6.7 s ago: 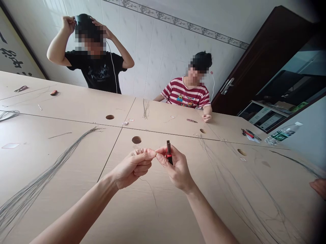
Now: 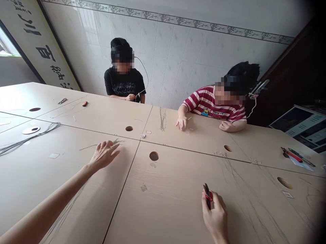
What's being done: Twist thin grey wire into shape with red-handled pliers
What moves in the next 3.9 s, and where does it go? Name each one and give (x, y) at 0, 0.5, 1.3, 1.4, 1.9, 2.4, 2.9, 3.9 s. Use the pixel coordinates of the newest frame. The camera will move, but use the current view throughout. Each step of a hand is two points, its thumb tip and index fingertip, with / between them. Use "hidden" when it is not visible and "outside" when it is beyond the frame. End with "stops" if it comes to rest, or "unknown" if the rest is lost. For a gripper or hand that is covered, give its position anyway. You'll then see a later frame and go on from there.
red-handled pliers: (208, 196) (207, 196) (206, 195) (201, 192) (138, 169) (126, 161) (130, 158) (123, 156)
thin grey wire strand: hidden hidden hidden hidden (118, 154) (116, 157) (109, 154) (106, 159)
left hand: (118, 151)/(119, 146) (124, 154)/(124, 149) (119, 156)/(121, 155) (121, 156)/(121, 157) (118, 153)/(117, 159) (118, 156)/(116, 160) (106, 154)/(110, 155) (108, 155)/(99, 148)
right hand: (204, 194)/(205, 193) (204, 194)/(204, 194) (201, 192)/(202, 193) (195, 189)/(195, 190) (132, 166)/(133, 165) (118, 154)/(125, 156) (123, 153)/(127, 154) (121, 162)/(120, 161)

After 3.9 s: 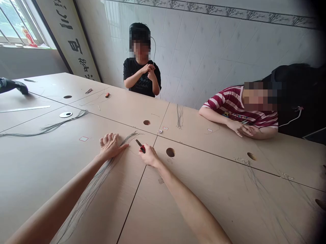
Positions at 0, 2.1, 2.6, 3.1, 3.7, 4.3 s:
red-handled pliers: (142, 147) hidden hidden hidden (239, 192) (208, 183)
thin grey wire strand: (127, 147) hidden hidden hidden (219, 191) (196, 175)
left hand: (128, 144)/(119, 136) (119, 139)/(121, 141) (138, 137)/(140, 134) (111, 195)/(116, 187) (228, 193)/(219, 196) (198, 173)/(194, 180)

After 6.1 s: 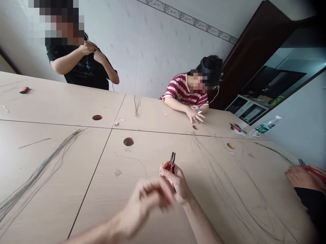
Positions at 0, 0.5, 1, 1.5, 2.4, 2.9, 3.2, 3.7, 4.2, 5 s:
red-handled pliers: (172, 169) (168, 175) (166, 175) (171, 170) (168, 172) (170, 173) (168, 174) (169, 173) (173, 171) (171, 176)
thin grey wire strand: (146, 173) (155, 172) (153, 172) (152, 169) (157, 173) stops
right hand: (163, 169)/(164, 168) (162, 173)/(163, 174) (159, 174)/(161, 175) (161, 169)/(160, 165) (160, 173)/(163, 179) (162, 170)/(163, 177) (161, 171)/(161, 177) (161, 172)/(161, 177) (164, 172)/(163, 172) (162, 174)/(160, 176)

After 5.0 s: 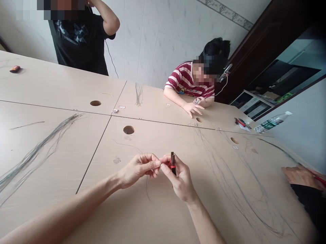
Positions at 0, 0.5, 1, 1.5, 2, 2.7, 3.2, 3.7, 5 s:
left hand: (161, 161)/(157, 169) (161, 161)/(158, 170) (161, 161)/(158, 169) (160, 159)/(159, 167) (161, 160)/(160, 159) (159, 161)/(158, 164) (159, 160)/(157, 166) (158, 159)/(158, 165) (158, 164)/(160, 162)

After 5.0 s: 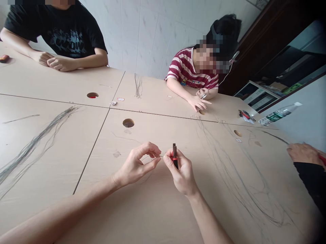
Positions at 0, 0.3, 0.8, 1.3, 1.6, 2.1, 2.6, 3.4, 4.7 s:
red-handled pliers: (175, 157) (174, 157) (172, 152) (167, 142) (167, 141) (170, 143) (167, 144) (167, 143) (165, 145)
thin grey wire strand: (160, 157) (161, 157) (158, 153) (155, 142) (156, 142) stops
left hand: (159, 158)/(160, 156) (158, 159)/(159, 161) (155, 154)/(155, 157) (154, 141)/(154, 144) (154, 143)/(154, 146) (153, 145)/(156, 143) (154, 145)/(157, 145) (153, 145)/(156, 147) (154, 145)/(153, 149)
right hand: (166, 156)/(167, 163) (165, 157)/(167, 163) (162, 153)/(164, 159) (160, 139)/(161, 144) (159, 141)/(161, 146) (162, 141)/(164, 147) (160, 143)/(163, 148) (158, 143)/(160, 147) (160, 145)/(162, 149)

